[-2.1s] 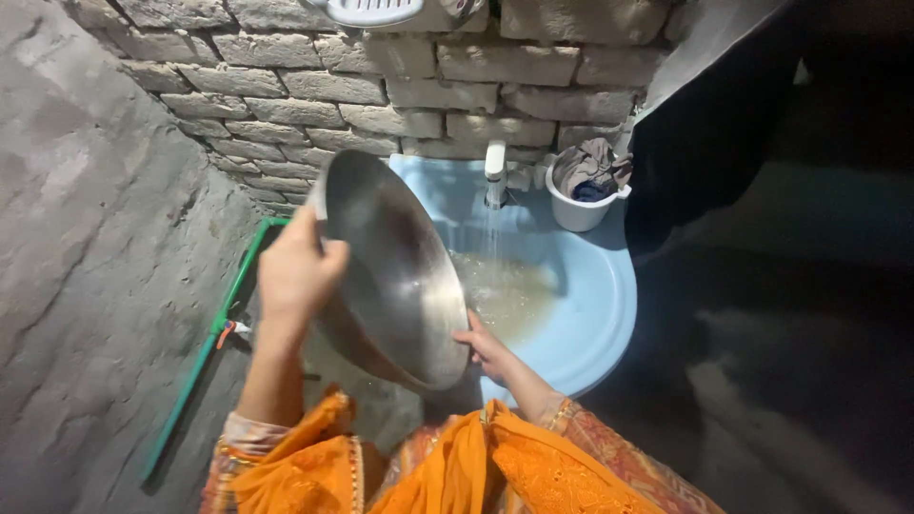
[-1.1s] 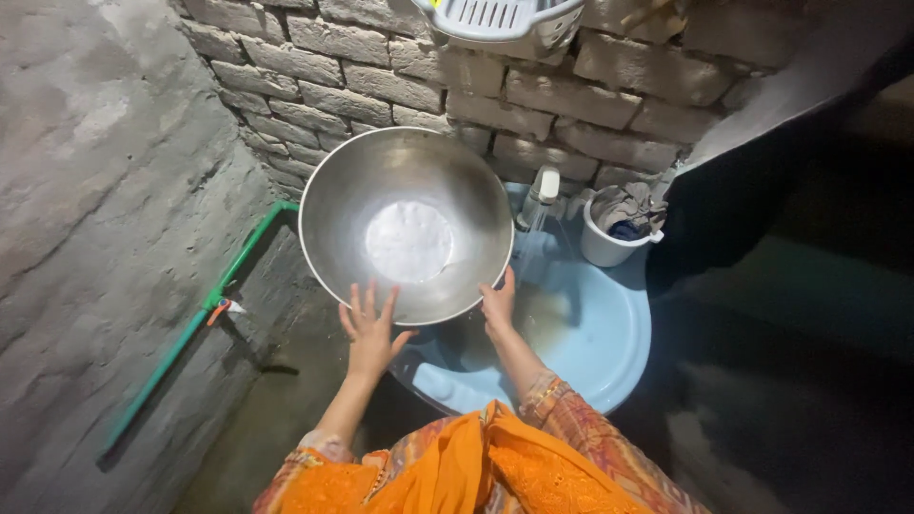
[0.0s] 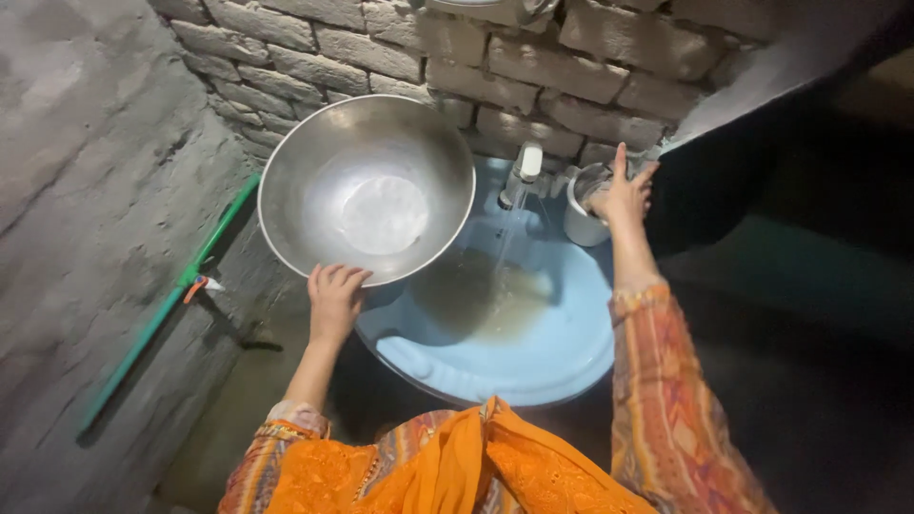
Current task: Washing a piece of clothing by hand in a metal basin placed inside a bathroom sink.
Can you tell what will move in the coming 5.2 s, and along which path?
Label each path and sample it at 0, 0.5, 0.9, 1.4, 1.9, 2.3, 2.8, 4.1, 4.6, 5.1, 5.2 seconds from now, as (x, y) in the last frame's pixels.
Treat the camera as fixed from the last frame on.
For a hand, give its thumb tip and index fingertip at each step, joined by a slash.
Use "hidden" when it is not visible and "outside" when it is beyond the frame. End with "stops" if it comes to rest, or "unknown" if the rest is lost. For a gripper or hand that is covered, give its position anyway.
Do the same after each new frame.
grey and navy garment: (593, 186) (593, 180) (609, 171) (606, 168) (595, 176) (649, 181) (864, 254) (473, 276) stops
white plastic mug: (587, 217) (587, 217) (583, 199) (587, 219) (580, 254) (565, 270) (603, 207) (614, 192) (579, 215) (505, 247) (506, 246)
left hand: (361, 298)/(368, 274) (372, 295)/(390, 281) (379, 297)/(393, 272) (450, 318)/(446, 286) (529, 284)/(514, 270) (566, 267)/(565, 268) (581, 225)/(564, 203) (432, 302)/(432, 294) (375, 325)/(380, 316) (373, 331)/(379, 322) (370, 334)/(377, 326)
right hand: (587, 205)/(625, 144) (607, 173)/(607, 151) (634, 160)/(632, 139) (661, 136)/(655, 116) (657, 139)/(649, 118) (724, 161)/(716, 132) outside (563, 242)/(562, 218) (571, 257)/(568, 249) (519, 273)/(511, 266) (513, 272)/(510, 263)

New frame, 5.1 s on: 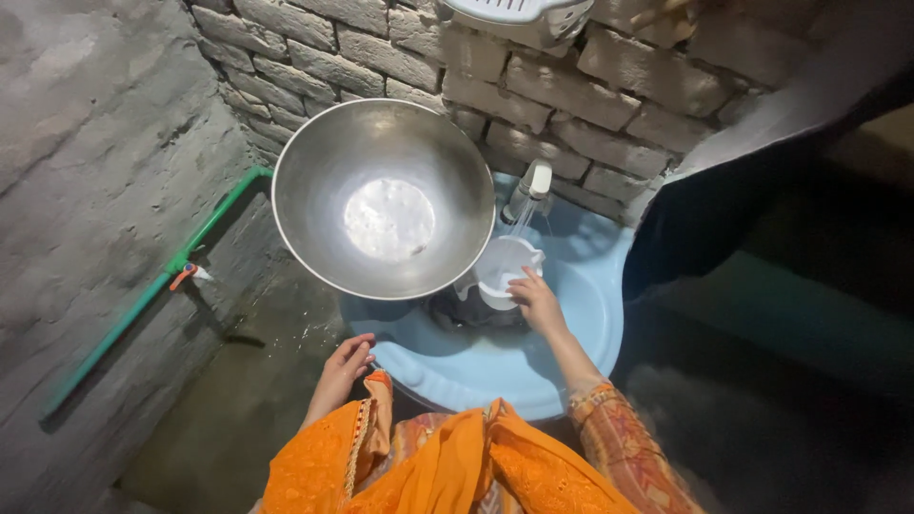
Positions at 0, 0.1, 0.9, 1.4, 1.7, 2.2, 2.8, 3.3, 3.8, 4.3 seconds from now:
left hand: (364, 346)/(371, 337) (361, 348)/(368, 340) (341, 353)/(349, 344) (337, 355)/(345, 346) (333, 357)/(341, 348) (338, 353)/(346, 345) (338, 357)/(346, 349) (336, 366)/(343, 357) (320, 368)/(327, 361) (322, 373)/(329, 364)
right hand: (518, 301)/(511, 293) (512, 300)/(510, 290) (513, 223)/(508, 225) (518, 234)/(515, 226) (538, 222)/(534, 218) (522, 214)/(516, 214) (530, 285)/(524, 291) (531, 199)/(530, 205) (539, 391)/(539, 359) (397, 336)/(413, 326)

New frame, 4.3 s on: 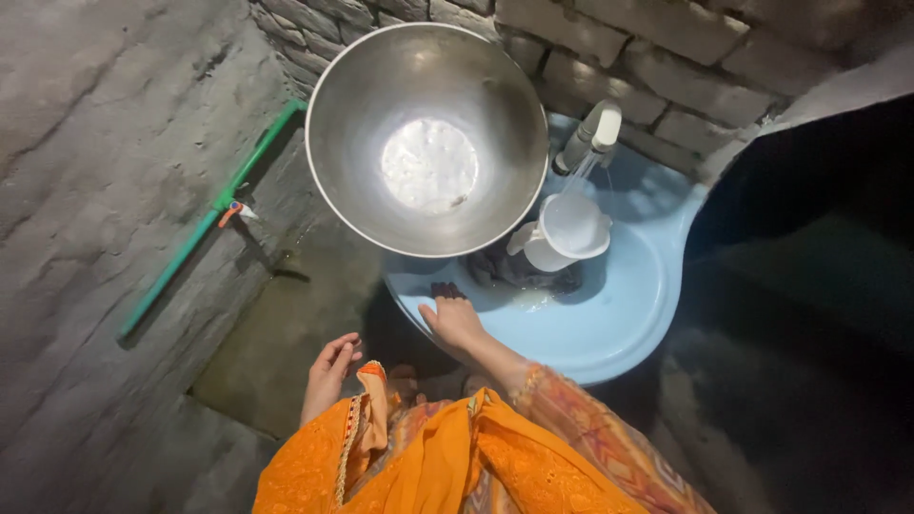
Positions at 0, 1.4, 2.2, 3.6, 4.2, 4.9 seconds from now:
grey and navy garment: (517, 271) (517, 271) (517, 271) (572, 216) (538, 260) (522, 256)
white plastic mug: (567, 233) (565, 245) (650, 209) (666, 204) stops
left hand: (346, 346)/(354, 336) (327, 349)/(335, 339) (330, 348)/(338, 337) (321, 355)/(329, 342) stops
right hand: (422, 308)/(439, 297) (575, 259)/(585, 253) (659, 216)/(678, 218) (650, 122)/(644, 103) (580, 206)/(585, 212) (521, 249)/(526, 225)

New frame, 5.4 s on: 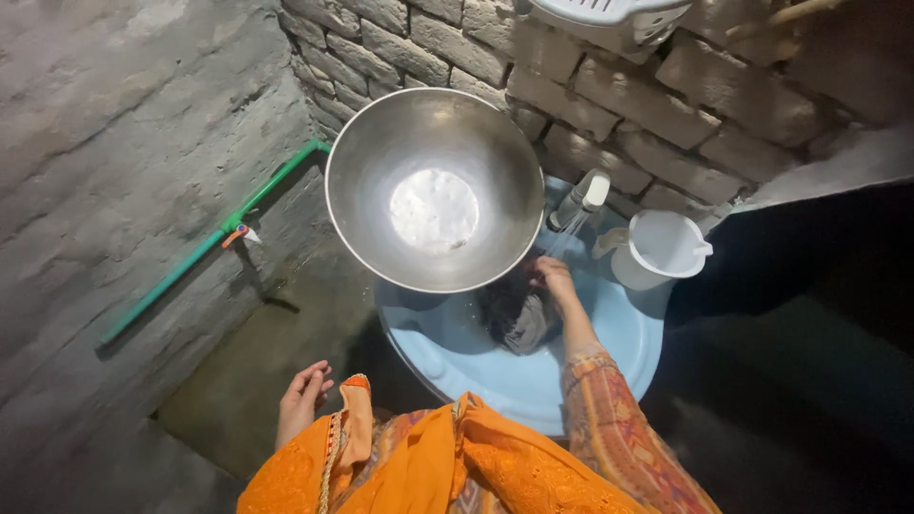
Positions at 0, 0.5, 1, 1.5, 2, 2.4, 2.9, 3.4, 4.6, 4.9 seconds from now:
grey and navy garment: (520, 310) (525, 306) (591, 256) (512, 312) (580, 272) (529, 309) (497, 315) (515, 319) (500, 318) (500, 312)
right hand: (539, 263)/(535, 265) (559, 284)/(560, 272) (678, 188)/(691, 177) (521, 314)/(542, 305) (644, 194)/(638, 195) (584, 279)/(587, 284) (519, 302)/(529, 294) (565, 305)/(574, 302) (531, 260)/(527, 253) (534, 272)/(534, 273)

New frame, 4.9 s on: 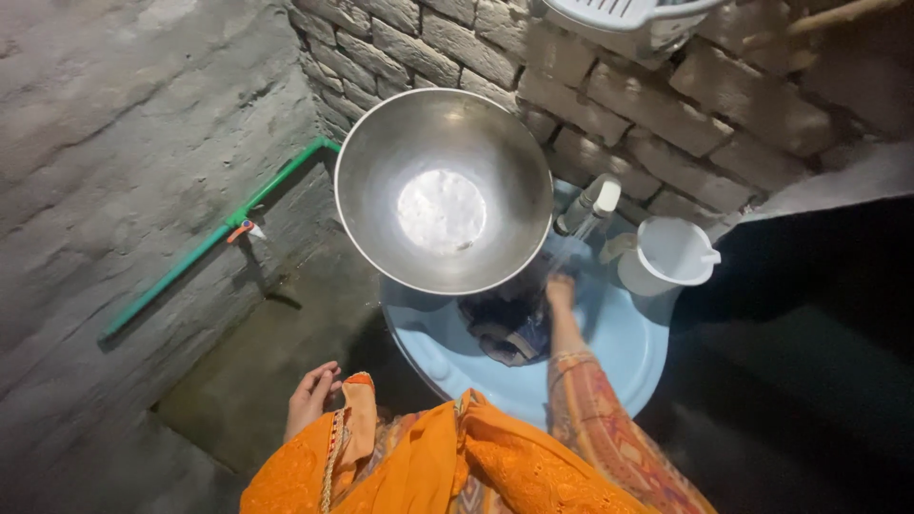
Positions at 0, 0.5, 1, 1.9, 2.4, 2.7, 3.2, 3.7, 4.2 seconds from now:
grey and navy garment: (510, 318) (511, 325) (505, 325) (515, 328) (537, 299) (604, 246) (541, 311) (541, 305) (530, 323)
left hand: (327, 374)/(334, 366) (322, 373)/(329, 364) (338, 361)/(345, 350) (500, 330)/(509, 317) (583, 256)/(588, 233) (634, 169)/(664, 128) (553, 283)/(557, 280) (550, 254)/(558, 249) (551, 299)/(562, 292)
right hand: (543, 279)/(543, 280) (549, 299)/(544, 299) (535, 305)/(535, 295) (569, 369)/(564, 358) (557, 373)/(557, 369) (559, 373)/(557, 374) (562, 374)/(562, 374) (560, 371)/(559, 372) (553, 297)/(557, 271)

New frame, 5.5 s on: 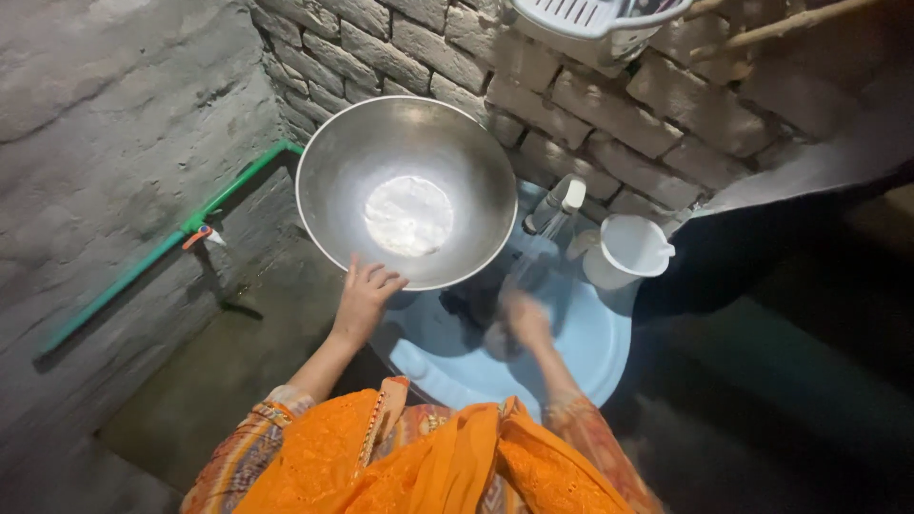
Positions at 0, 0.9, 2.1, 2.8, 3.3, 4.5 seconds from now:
grey and navy garment: (486, 307) (558, 256) (531, 299) (486, 318) stops
left hand: (382, 298)/(404, 282) (382, 302)/(391, 276) (401, 310)/(377, 296) stops
right hand: (516, 317)/(518, 307) (626, 197)/(619, 216) (581, 254)/(583, 262) (507, 265)/(507, 260) (477, 318)/(482, 303) (481, 323)/(482, 307)

